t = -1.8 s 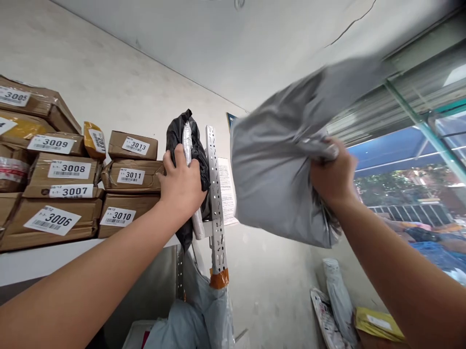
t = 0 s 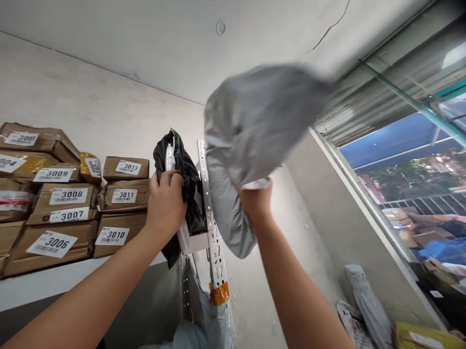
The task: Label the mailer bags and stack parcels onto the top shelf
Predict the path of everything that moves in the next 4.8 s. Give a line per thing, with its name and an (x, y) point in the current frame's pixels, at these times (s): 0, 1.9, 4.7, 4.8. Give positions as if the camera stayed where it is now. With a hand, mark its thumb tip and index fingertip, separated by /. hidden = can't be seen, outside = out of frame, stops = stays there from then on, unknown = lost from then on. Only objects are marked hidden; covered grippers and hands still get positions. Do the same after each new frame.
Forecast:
crumpled gray mailer bag: (251, 141) (190, 182) (210, 219) (210, 219)
black and silver mailer bundle: (175, 184) (170, 190) (179, 217) (179, 217)
left hand: (178, 194)/(181, 184) (187, 205)/(187, 191) unknown
right hand: (225, 183)/(226, 177) (187, 198)/(185, 191) outside outside

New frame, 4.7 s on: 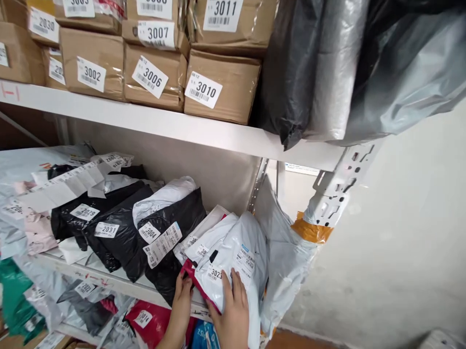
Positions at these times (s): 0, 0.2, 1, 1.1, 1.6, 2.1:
red and white mailer bundle: (227, 267) (228, 265) (227, 267) (225, 262) (232, 260) (245, 258)
flat gray and white mailer pair: (200, 233) (200, 233) (200, 233) (200, 233) (200, 233) (208, 243)
right hand: (214, 297)/(223, 272) (220, 297)/(230, 273) (254, 302)/(257, 289) (238, 300)/(247, 282) (214, 296)/(244, 281) (242, 300)/(261, 293)

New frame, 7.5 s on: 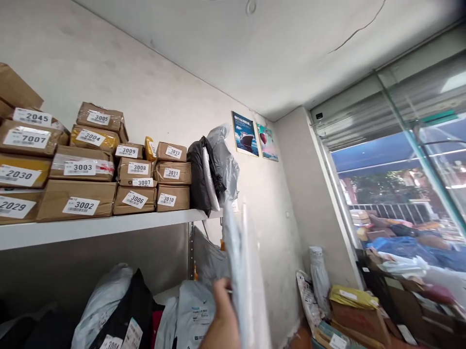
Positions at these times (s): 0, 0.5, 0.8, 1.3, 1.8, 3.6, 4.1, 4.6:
crumpled gray mailer bag: (223, 160) (223, 160) (221, 166) (221, 164) (215, 164) (213, 177) (206, 176) hidden
black and silver mailer bundle: (203, 174) (203, 174) (209, 176) (211, 178) (206, 178) (197, 180) (195, 180) hidden
flat gray and white mailer pair: hidden hidden hidden (284, 170) (228, 153) hidden hidden (208, 179)

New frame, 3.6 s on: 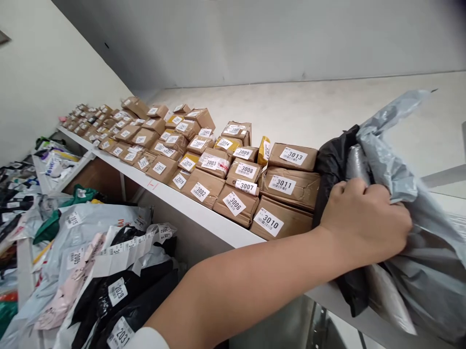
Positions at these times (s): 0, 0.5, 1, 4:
crumpled gray mailer bag: (419, 213) (384, 205) hidden outside
black and silver mailer bundle: (348, 204) (340, 205) hidden (434, 221)
flat gray and white mailer pair: hidden hidden (386, 221) outside
left hand: (388, 214)/(384, 216) (366, 207)/(376, 199) unknown

